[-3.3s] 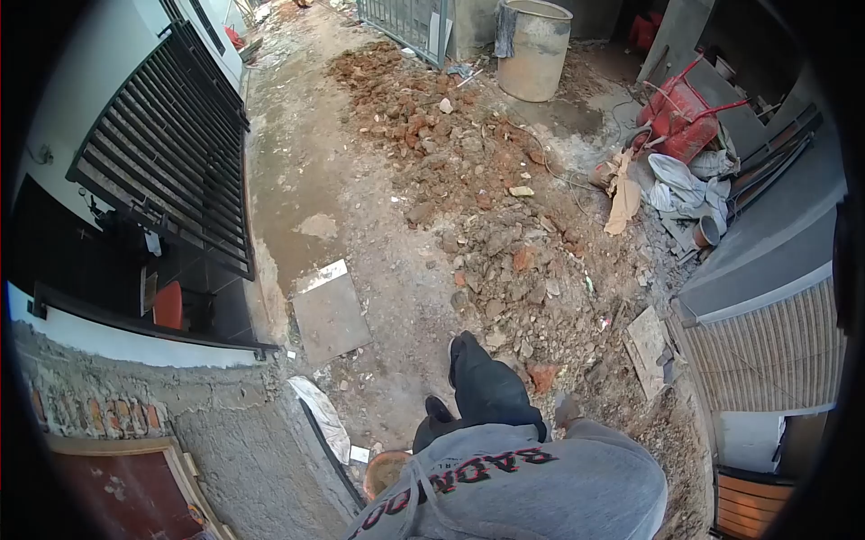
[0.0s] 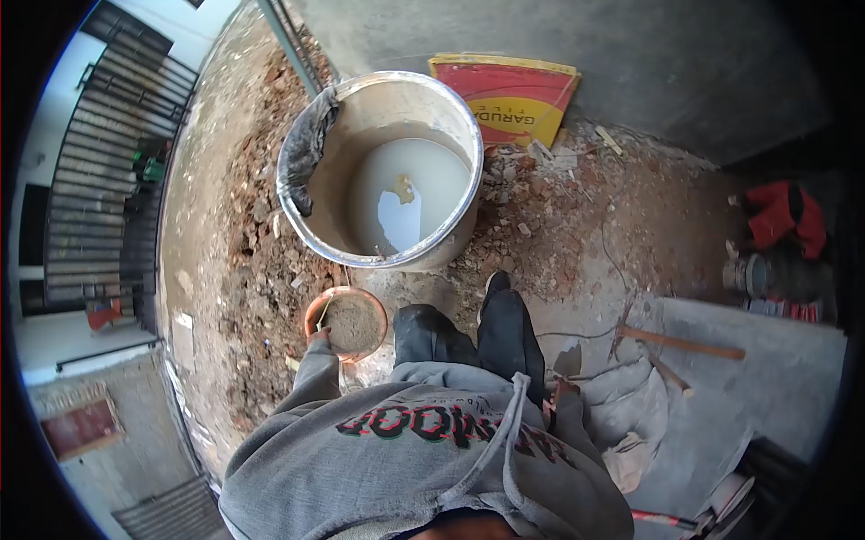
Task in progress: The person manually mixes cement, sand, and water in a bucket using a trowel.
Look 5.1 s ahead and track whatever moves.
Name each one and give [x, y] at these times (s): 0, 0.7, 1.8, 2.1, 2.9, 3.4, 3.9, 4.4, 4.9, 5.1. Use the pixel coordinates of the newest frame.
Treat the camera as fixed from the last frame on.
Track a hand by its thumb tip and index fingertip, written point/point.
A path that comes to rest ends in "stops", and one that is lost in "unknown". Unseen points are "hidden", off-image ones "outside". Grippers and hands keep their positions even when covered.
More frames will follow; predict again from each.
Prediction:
orange plastic bucket: hidden [443, 365] [507, 360] stops
steel trowel with wooden handle: [566, 364] [556, 228] [464, 349] [456, 354] [468, 360] [438, 337] [472, 343] [478, 361] [453, 349] [467, 369]
right hand: [555, 377]/[555, 381] [581, 244]/[586, 237] [469, 338]/[464, 333] [456, 344]/[459, 339] [466, 350]/[467, 345] [448, 331]/[450, 328] [468, 330]/[471, 327] [475, 351]/[477, 347] [457, 339]/[460, 337] [467, 359]/[468, 353]

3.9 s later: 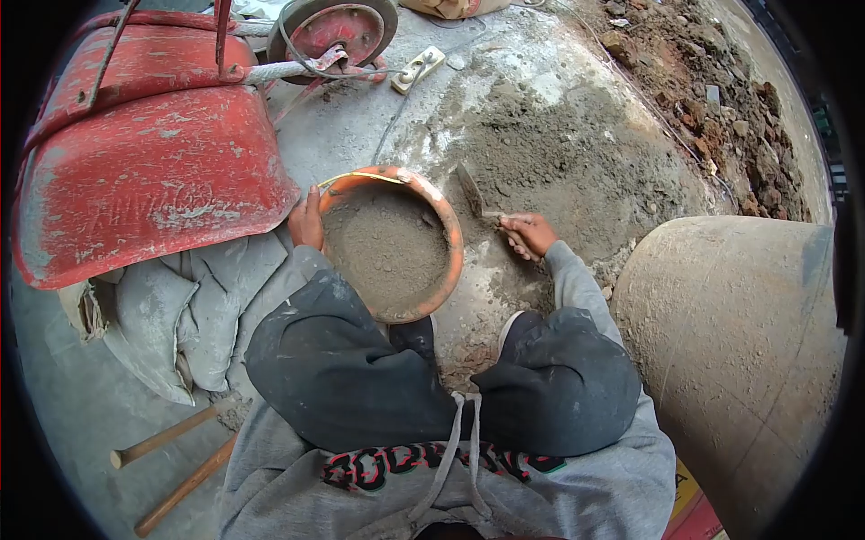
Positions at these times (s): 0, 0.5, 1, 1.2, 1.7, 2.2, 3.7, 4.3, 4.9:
orange plastic bucket: [388, 244] [387, 242] [386, 243] [385, 243] [388, 243] [387, 244] [533, 136] [468, 85] [549, 43]
steel trowel with wooden handle: [477, 200] [434, 179] [500, 160] [440, 146] [493, 154] [530, 112] [602, 246] [612, 228] [617, 256]
left hand: [309, 189]/[325, 197] [312, 186]/[329, 193] [316, 187]/[326, 192] [312, 185]/[325, 196] [315, 187]/[323, 198] [318, 187]/[325, 199] [526, 200]/[528, 194] [485, 103]/[475, 104] [529, 138]/[522, 136]
right hand: [507, 219]/[506, 228] [462, 192]/[463, 202] [512, 185]/[509, 193] [460, 165]/[465, 177] [489, 166]/[485, 173] [516, 122]/[508, 129] [591, 270]/[589, 274] [597, 269]/[600, 269] [602, 257]/[605, 260]

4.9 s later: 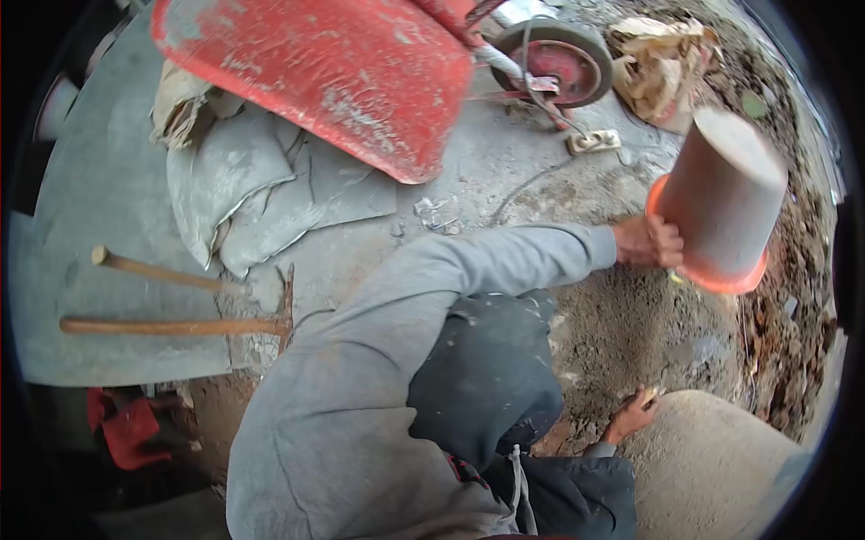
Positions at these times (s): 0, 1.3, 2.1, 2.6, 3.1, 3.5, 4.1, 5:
orange plastic bucket: [719, 202] [613, 249] [619, 151] [588, 171] [518, 160] [514, 170] [509, 184] [503, 195]
steel trowel with wooden handle: [654, 391] [603, 253] [665, 316] [660, 335] [683, 150] [641, 56] [688, 113] [682, 96]
left hand: [663, 262]/[660, 257] [600, 229]/[591, 225] [590, 215]/[589, 214] [572, 232]/[568, 226] [469, 165]/[463, 179] [456, 181]/[453, 181] [451, 198]/[448, 200] [446, 216]/[438, 217]
right hand: [643, 386]/[643, 390] [607, 285]/[612, 276] [632, 362]/[645, 352] [633, 362]/[646, 362] [690, 194]/[701, 188] [643, 76]/[652, 82] [685, 134]/[689, 140] [672, 103]/[678, 108]

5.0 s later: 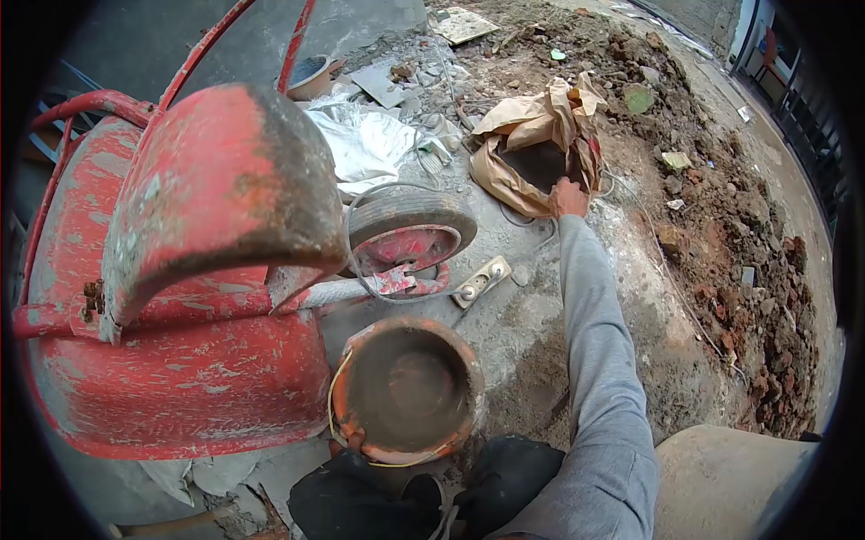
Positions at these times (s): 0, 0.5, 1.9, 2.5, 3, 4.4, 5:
steel trowel with wooden handle: [565, 167] [554, 171] [519, 190] [527, 189] [580, 318] [590, 303] [542, 178]
brown paper cement bag: [538, 148] [535, 144] [531, 142] [525, 153] [503, 227] [503, 227] [533, 151]
left hand: [362, 439]/[356, 437] [357, 433]/[341, 438] [359, 433]/[335, 440] [361, 436]/[338, 416] [357, 431]/[361, 420] stops
right hand: [555, 184]/[563, 185] [540, 182]/[546, 187] [524, 189]/[522, 198] [543, 199]/[537, 206] [604, 342]/[592, 343] [586, 345]/[596, 334] [536, 204]/[539, 209]

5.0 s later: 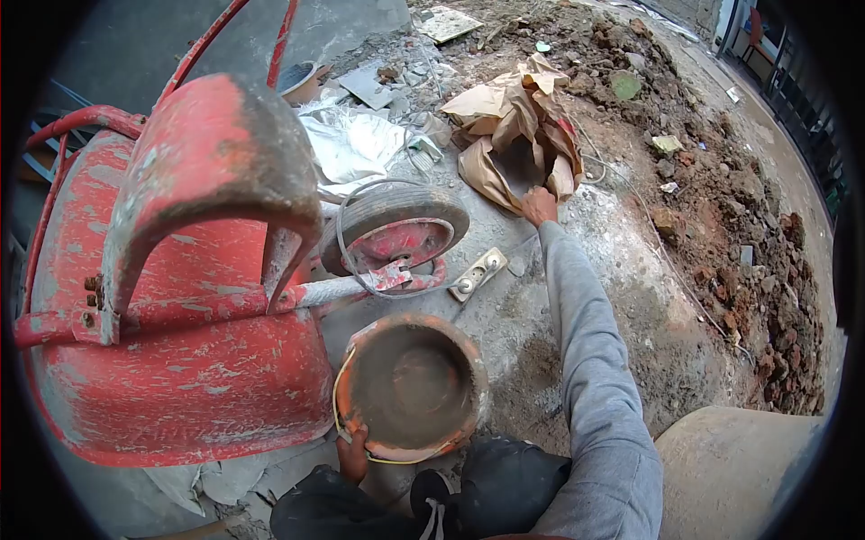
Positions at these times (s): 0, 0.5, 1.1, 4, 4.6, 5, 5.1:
steel trowel with wooden handle: [532, 167] [523, 185] [509, 186] hidden hidden hidden hidden
brown paper cement bag: [519, 139] [510, 125] [499, 123] [511, 153] stops
left hand: [363, 429]/[364, 419] [363, 427]/[361, 416] [362, 428]/[364, 420] [357, 441]/[361, 433] outside unknown
right hand: [528, 194]/[531, 198] [523, 191]/[519, 197] [517, 185]/[511, 188] unknown

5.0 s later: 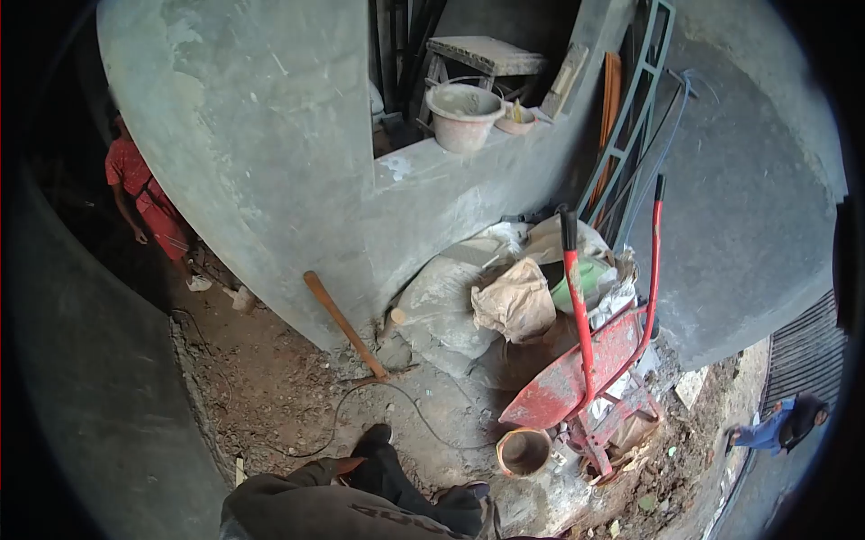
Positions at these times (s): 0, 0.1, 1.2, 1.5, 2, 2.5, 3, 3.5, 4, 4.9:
steel trowel with wooden handle: hidden hidden hidden hidden outside outside [482, 530] [494, 518] [509, 529] [512, 525]
left hand: [367, 458]/[363, 467] [342, 451]/[340, 463] [354, 449]/[355, 446] [389, 488]/[376, 493] [423, 525]/[406, 513] outside [492, 485]/[484, 479] [504, 449]/[497, 446] [520, 448]/[519, 448] [542, 464]/[536, 460]

